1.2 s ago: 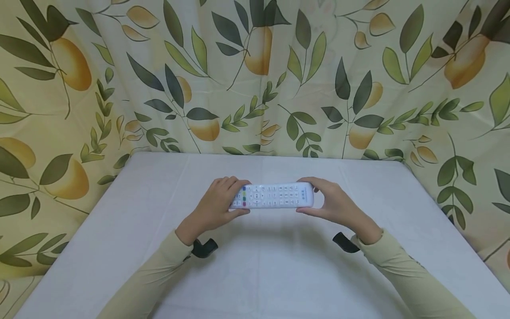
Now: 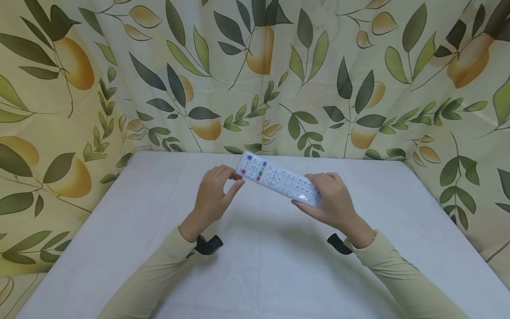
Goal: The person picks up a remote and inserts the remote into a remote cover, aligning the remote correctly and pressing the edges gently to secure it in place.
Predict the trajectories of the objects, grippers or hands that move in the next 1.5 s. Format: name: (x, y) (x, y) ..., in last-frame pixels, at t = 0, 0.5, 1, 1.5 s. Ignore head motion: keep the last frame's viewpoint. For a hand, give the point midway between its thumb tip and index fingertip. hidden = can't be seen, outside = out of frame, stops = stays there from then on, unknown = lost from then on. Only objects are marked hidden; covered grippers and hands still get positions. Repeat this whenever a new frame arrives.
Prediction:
white remote in clear cover: (280, 180) (281, 190) (281, 194) (278, 201)
left hand: (249, 178) (252, 172) (264, 188) (268, 197)
right hand: (308, 189) (311, 196) (310, 196) (302, 202)

